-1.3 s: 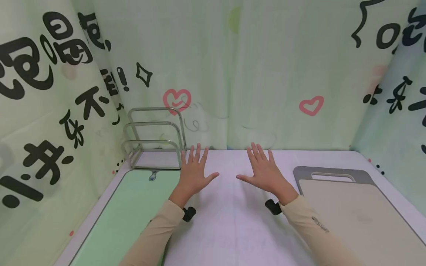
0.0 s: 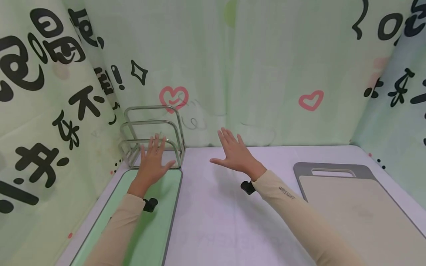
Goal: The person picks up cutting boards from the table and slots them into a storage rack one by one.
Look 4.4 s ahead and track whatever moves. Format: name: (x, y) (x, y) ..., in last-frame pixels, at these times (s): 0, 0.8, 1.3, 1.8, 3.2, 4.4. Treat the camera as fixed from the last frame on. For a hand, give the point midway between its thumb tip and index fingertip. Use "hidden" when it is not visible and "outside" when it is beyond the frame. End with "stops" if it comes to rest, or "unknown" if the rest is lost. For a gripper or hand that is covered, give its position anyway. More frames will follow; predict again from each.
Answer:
left hand: (177, 149) (156, 141) (151, 140) (141, 141) (128, 140) (136, 137)

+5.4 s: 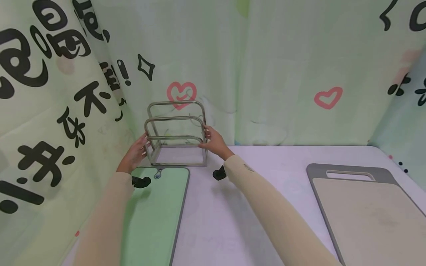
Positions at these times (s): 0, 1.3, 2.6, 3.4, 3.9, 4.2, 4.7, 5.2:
metal wire storage rack: (176, 134) (192, 133) (207, 134) (213, 134) (220, 134) (223, 134) (228, 135) (233, 136)
left hand: (155, 135) (169, 137) (185, 139) (191, 138) (198, 139) (201, 140) (206, 140) (211, 141)
right hand: (206, 135) (224, 136) (240, 137) (246, 137) (254, 138) (257, 138) (262, 138) (268, 139)

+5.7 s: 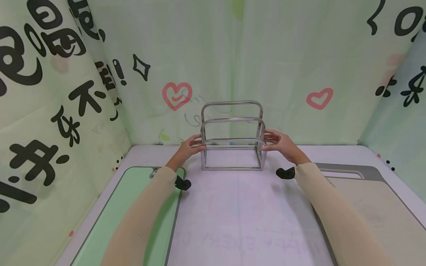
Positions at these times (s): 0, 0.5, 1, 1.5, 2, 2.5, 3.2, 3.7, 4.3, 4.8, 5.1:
left hand: (211, 141) (214, 142) (215, 142) (212, 144) (208, 146) (200, 146) (175, 151) (155, 156) (138, 165) (130, 171) (126, 172)
right hand: (267, 139) (271, 140) (272, 141) (273, 141) (280, 141) (289, 135) (269, 137) (238, 147) (209, 163) (198, 174) (195, 180)

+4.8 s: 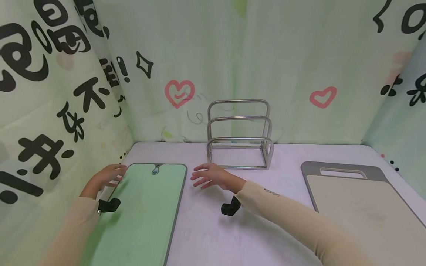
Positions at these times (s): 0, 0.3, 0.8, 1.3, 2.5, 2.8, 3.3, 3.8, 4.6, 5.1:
green cutting board: (134, 214) (134, 214) (134, 214) (134, 214) (136, 211) (139, 208) (141, 204) (141, 204) (143, 201) (145, 195)
right hand: (200, 172) (196, 177) (193, 179) (190, 182) (186, 188) (185, 185) (187, 183) (187, 185) (189, 182) (190, 177)

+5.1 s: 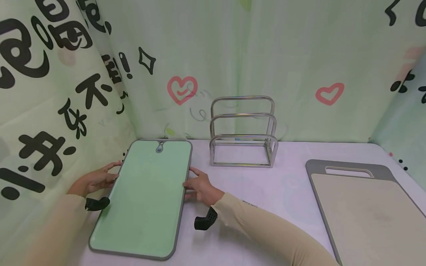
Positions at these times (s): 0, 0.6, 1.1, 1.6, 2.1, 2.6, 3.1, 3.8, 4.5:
green cutting board: (147, 192) (150, 185) (152, 174) (152, 160) (153, 143) (150, 126) (148, 116) (157, 102) (174, 96)
left hand: (130, 168) (132, 161) (130, 156) (124, 147) (121, 133) (118, 121) (118, 117) (127, 105) (144, 100)
right hand: (193, 174) (194, 166) (195, 158) (194, 146) (197, 131) (197, 118) (198, 109) (206, 97) (220, 93)

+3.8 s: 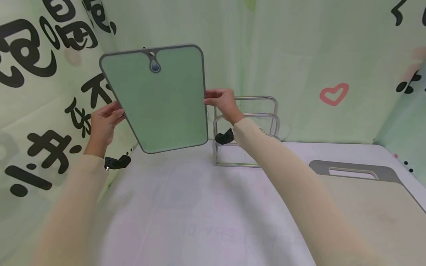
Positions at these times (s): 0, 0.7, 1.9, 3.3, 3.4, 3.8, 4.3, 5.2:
green cutting board: (162, 101) (178, 96) (206, 97) (235, 96) (237, 96) (243, 94) (248, 94) (248, 96)
left hand: (132, 105) (148, 99) (178, 98) (203, 95) (205, 95) (211, 94) (215, 94) (216, 94)
right hand: (210, 97) (224, 92) (251, 94) (277, 95) (279, 94) (286, 93) (291, 93) (291, 94)

